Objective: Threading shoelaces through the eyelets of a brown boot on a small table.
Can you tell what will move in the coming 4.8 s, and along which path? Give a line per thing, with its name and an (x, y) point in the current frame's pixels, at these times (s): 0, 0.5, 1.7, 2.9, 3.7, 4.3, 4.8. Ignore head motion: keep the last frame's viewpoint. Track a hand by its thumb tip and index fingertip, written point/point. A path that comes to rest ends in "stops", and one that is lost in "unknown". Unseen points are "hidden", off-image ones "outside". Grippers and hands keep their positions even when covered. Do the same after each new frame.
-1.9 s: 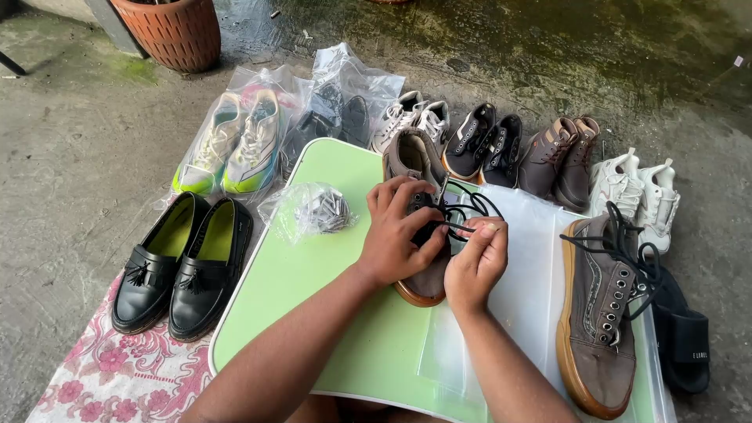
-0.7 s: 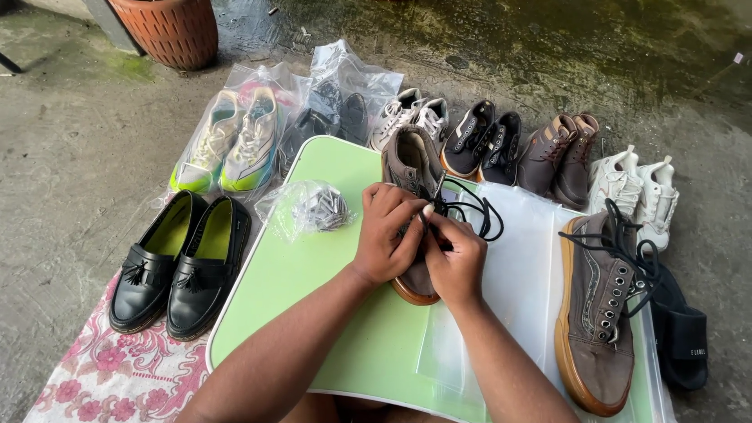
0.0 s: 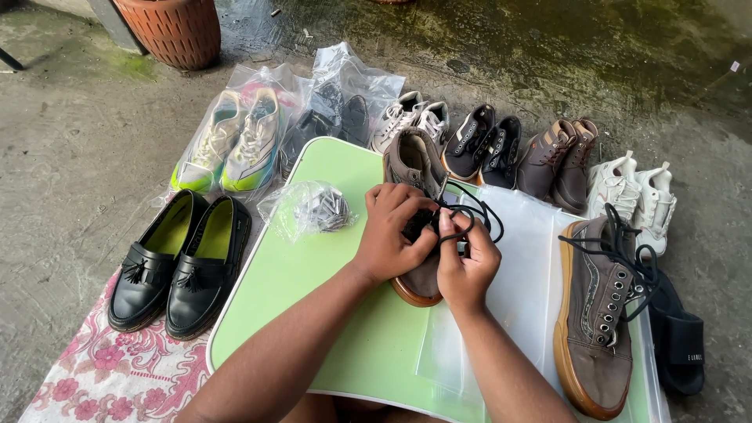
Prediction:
left hand: (431, 227)/(433, 214) (438, 210)/(427, 213) (445, 228)/(442, 221) (445, 226)/(430, 232) (427, 203)/(416, 216) (425, 200)/(414, 208) (441, 213)/(435, 211)
right hand: (445, 215)/(443, 211) (501, 245)/(496, 231) (453, 218)/(449, 207) (449, 220)/(438, 218) (469, 216)/(458, 213) (463, 216)/(453, 211) (449, 216)/(442, 203)

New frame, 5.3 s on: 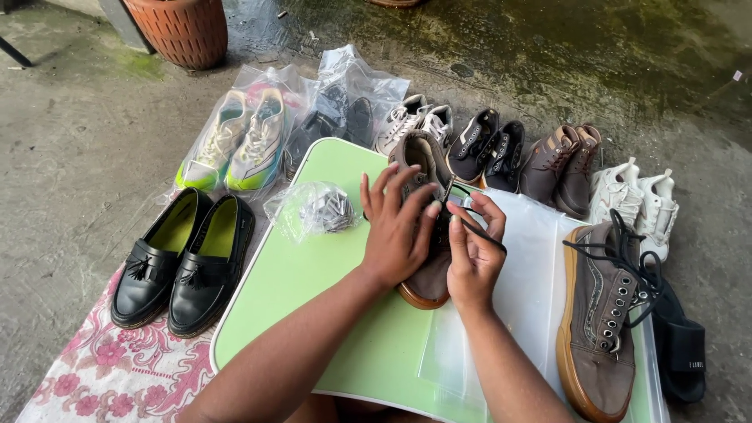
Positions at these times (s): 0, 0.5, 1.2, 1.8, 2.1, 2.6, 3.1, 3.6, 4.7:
left hand: (437, 207)/(435, 187) (433, 203)/(421, 208) (451, 221)/(449, 214) (449, 218)/(439, 221) (452, 222)/(453, 213) (448, 217)/(447, 197) (444, 212)/(435, 215) (451, 221)/(446, 215) (446, 217)/(435, 221)
right hand: (455, 220)/(452, 203) (464, 222)/(465, 202) (454, 220)/(456, 201) (465, 218)/(465, 201) (462, 219)/(456, 204) (481, 218)/(473, 205) (476, 220)/(470, 204) (472, 220)/(465, 199) (485, 222)/(475, 199)

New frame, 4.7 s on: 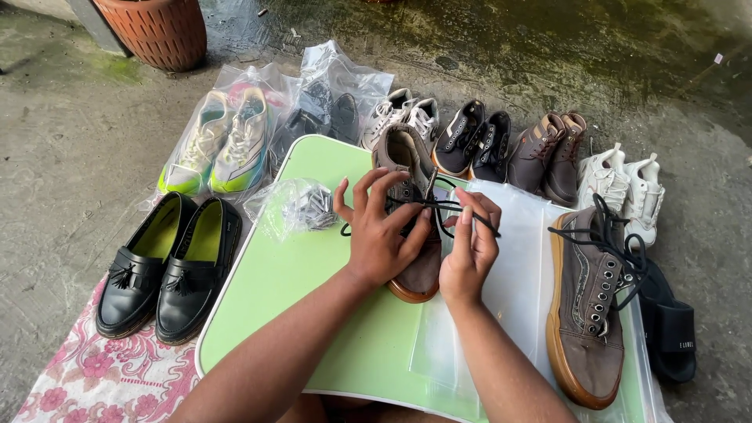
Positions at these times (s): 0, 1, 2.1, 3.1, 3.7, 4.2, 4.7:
black shoelace: (436, 207) (432, 207) (417, 202) (428, 213) (422, 207) (430, 203) (435, 209)
left hand: (428, 209)/(418, 214) (435, 212)/(430, 193) (418, 206)/(412, 208) (387, 198)/(384, 222) (398, 191)/(389, 213) (415, 195)/(415, 186) (414, 195)/(422, 200)
right hand: (468, 212)/(457, 190) (447, 210)/(437, 192) (425, 198)/(416, 192) (494, 198)/(474, 199) (445, 208)/(437, 203) (465, 212)/(448, 217) (464, 219)/(455, 242)

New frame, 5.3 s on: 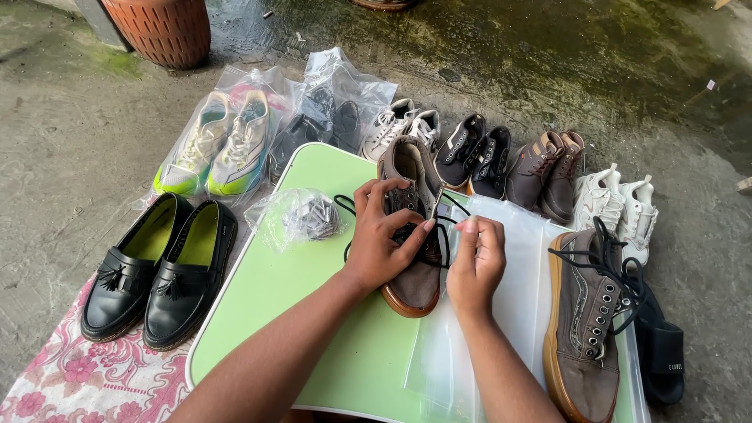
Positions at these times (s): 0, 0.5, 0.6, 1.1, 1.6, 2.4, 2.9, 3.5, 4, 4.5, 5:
black shoelace: (435, 226) (432, 225) (431, 225) (432, 225) (431, 225) (429, 224) (424, 222) (419, 223) stops
left hand: (432, 221)/(422, 226) (418, 209)/(423, 206) (422, 212)/(424, 207) (424, 218)/(426, 214) (423, 218)/(426, 212) (428, 219)/(422, 217) (423, 214)/(414, 215) (396, 207)/(395, 209) (388, 206)/(389, 208) (389, 206)/(391, 207) (397, 206)/(397, 209)
right hand: (474, 222)/(461, 234) (450, 226)/(456, 217) (454, 224)/(459, 221) (457, 224)/(457, 219) (451, 222)/(451, 220) (435, 228)/(445, 218) (433, 226)/(433, 209) (428, 229)/(434, 210) (425, 235)/(439, 212) (446, 243)/(440, 223) (429, 236)/(428, 218)

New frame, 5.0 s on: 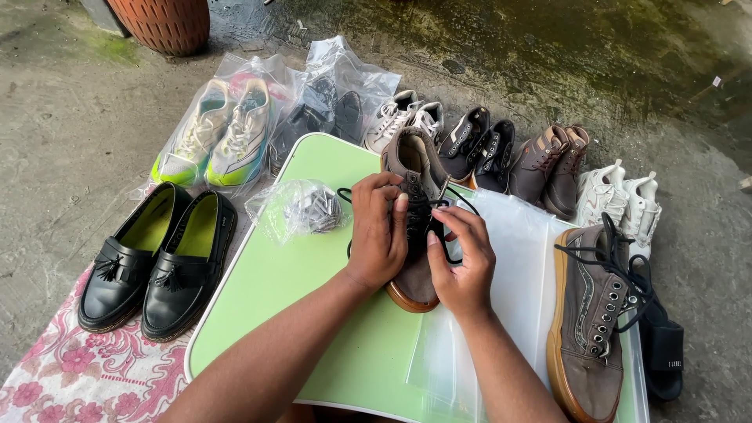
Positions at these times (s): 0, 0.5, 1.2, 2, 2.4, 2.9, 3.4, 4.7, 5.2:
left hand: (403, 200)/(402, 203) (421, 207)/(416, 206) (423, 213)/(420, 215) (431, 211)/(423, 211) (415, 205)/(411, 209) (436, 218)/(434, 211) (428, 218)/(428, 210) (436, 222)/(425, 221) (418, 208)/(417, 208)
right hand: (434, 231)/(434, 213) (440, 232)/(446, 202) (439, 227)/(431, 225) (436, 233)/(431, 214) (439, 225)/(431, 223) (438, 227)/(433, 226) (442, 226)/(433, 202) (440, 227)/(432, 221) (440, 225)/(425, 211)

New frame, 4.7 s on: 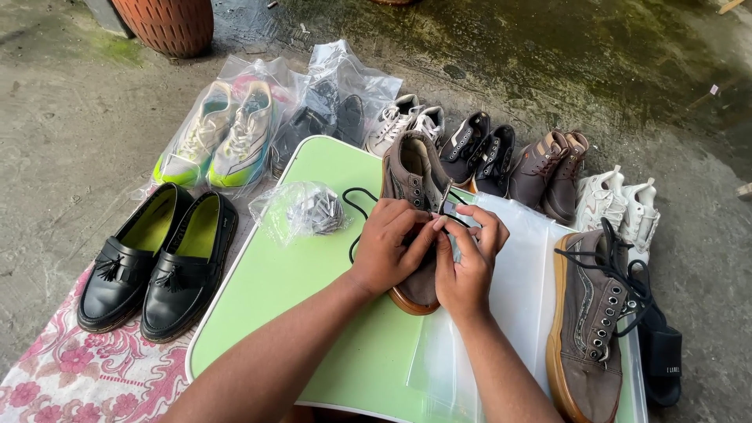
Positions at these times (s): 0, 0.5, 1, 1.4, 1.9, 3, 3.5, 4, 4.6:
left hand: (439, 224)/(427, 224) (421, 210)/(420, 210) (441, 226)/(441, 215) (429, 217)/(430, 211) (410, 213)/(415, 211) (422, 215)/(424, 209) (425, 217)/(429, 212) (424, 215)/(426, 208) (429, 210)/(427, 198)
right hand: (442, 230)/(434, 224) (442, 228)/(428, 214) (441, 231)/(436, 231) (437, 228)/(432, 225) (436, 226)/(426, 207) (432, 229)/(424, 220) (436, 226)/(441, 198) (434, 231)/(429, 230) (443, 226)/(438, 225)

